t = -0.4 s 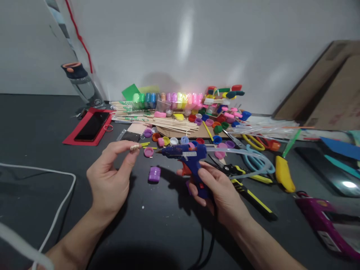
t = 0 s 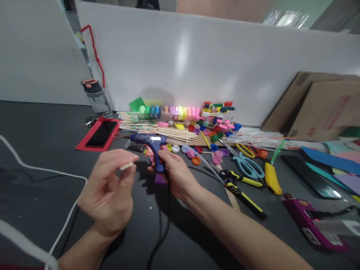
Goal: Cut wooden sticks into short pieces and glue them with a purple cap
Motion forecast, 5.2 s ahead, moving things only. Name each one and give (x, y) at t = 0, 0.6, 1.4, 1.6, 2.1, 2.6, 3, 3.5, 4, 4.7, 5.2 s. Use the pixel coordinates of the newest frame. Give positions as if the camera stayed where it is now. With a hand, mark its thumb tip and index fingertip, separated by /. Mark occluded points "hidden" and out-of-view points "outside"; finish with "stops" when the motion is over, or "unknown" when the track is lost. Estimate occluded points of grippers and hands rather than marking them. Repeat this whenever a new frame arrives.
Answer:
blue hot glue gun: (154, 143) (121, 160) stops
bundle of short wooden sticks: (127, 166) (152, 166) (192, 164) (192, 170) (194, 181) (194, 181) (193, 182) stops
purple cap cylinder: (160, 179) (160, 179) (160, 179) (162, 178) (174, 182) (175, 183) stops
left hand: (136, 164)/(137, 161) (153, 167)/(157, 164) (162, 186)/(165, 168) (164, 184)/(166, 176) (174, 187)/(176, 173) (176, 188)/(176, 174) (177, 188)/(177, 175) (175, 187)/(176, 175) (171, 186)/(176, 175) (172, 186)/(178, 176) (174, 188)/(178, 177)

